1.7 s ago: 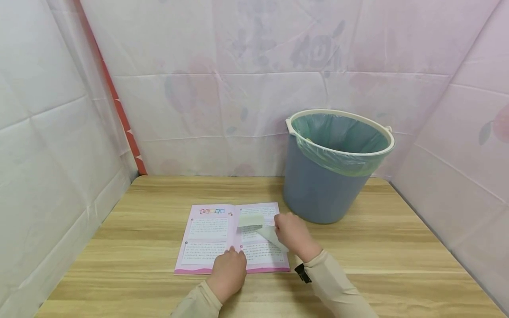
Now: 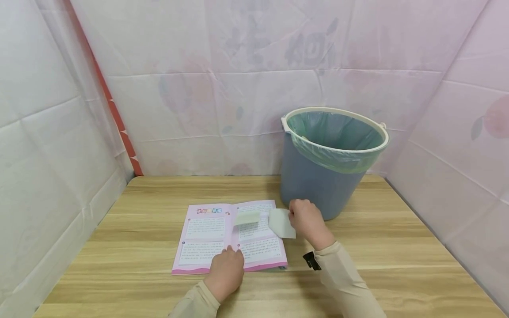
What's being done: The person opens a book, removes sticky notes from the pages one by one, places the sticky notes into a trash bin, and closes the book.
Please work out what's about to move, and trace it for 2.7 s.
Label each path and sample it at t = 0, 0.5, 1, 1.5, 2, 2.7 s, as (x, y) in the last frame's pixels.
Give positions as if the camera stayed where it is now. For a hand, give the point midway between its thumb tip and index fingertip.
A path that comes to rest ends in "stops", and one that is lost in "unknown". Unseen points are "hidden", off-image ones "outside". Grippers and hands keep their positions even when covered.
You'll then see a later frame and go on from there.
pale gray-green sticky note: (282, 223) (286, 218) (291, 207) (317, 141) (339, 131) hidden
right hand: (302, 218) (309, 214) (310, 203) (347, 153) (362, 135) (354, 137)

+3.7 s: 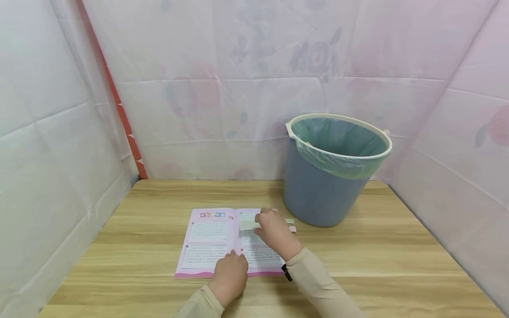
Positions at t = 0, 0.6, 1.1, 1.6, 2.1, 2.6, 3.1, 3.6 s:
pale gray-green sticky note: (250, 226) (248, 221) (250, 218) (254, 213) (259, 211) (265, 201) (269, 174) (325, 132)
right hand: (263, 230) (260, 228) (267, 223) (272, 218) (277, 215) (281, 206) (290, 186) (348, 145)

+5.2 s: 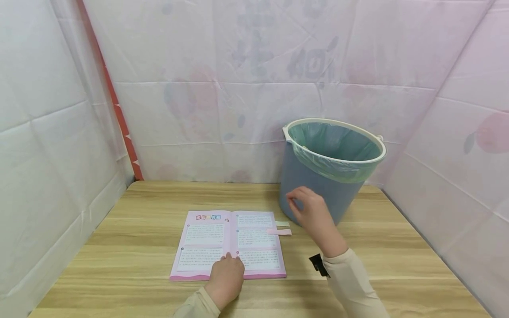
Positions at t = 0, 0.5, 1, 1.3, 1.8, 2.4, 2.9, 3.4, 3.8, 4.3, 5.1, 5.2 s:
pink sticky tab: (280, 232) (280, 232) (275, 232) (275, 231) (274, 229) (273, 226) (275, 220) (298, 172) (337, 138) hidden hidden hidden
right hand: (296, 202) (293, 230) (289, 235) (290, 234) (290, 232) (289, 232) (293, 224) (318, 179) (357, 145) (362, 146) (292, 210) (287, 220)

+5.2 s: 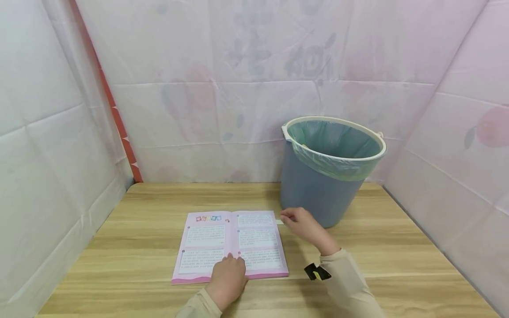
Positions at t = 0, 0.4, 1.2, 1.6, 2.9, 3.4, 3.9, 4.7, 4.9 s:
left hand: (249, 278) (250, 279) (253, 274) (293, 303) (246, 272) (245, 276) stops
right hand: (289, 219) (289, 233) (288, 223) (277, 217) (279, 265) (272, 261) (255, 251) (264, 236) (267, 232)

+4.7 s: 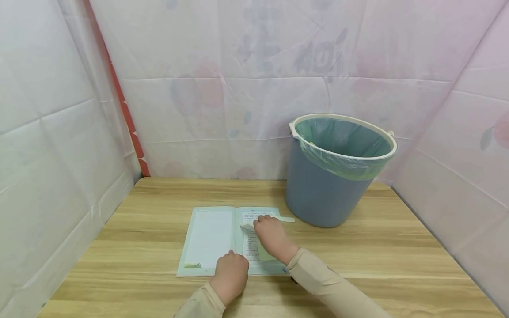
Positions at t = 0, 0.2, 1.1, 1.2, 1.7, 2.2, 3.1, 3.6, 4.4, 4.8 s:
pale green sticky note: (250, 228) (251, 226) (258, 217) (259, 215) (267, 202) (274, 178) hidden hidden hidden hidden
right hand: (268, 233) (272, 229) (281, 221) (282, 220) (284, 212) (291, 185) (365, 139) (344, 152) (278, 259) (280, 262)

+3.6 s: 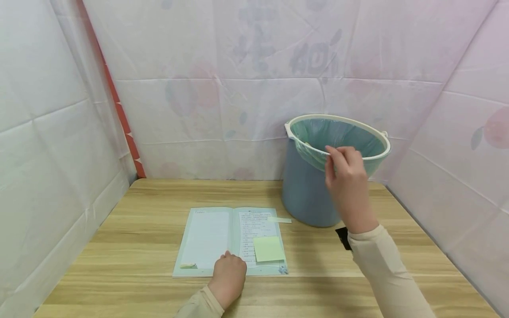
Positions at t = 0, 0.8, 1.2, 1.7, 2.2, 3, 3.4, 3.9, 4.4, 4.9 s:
lime green sticky note: (268, 248) (268, 248) (260, 249) (262, 241) (268, 235) (279, 227) (284, 213) (315, 147) (338, 137) (334, 147)
right hand: (339, 152) (274, 259) (276, 262) (279, 246) (287, 238) (299, 230) (306, 220) (346, 159) (360, 136) (356, 140)

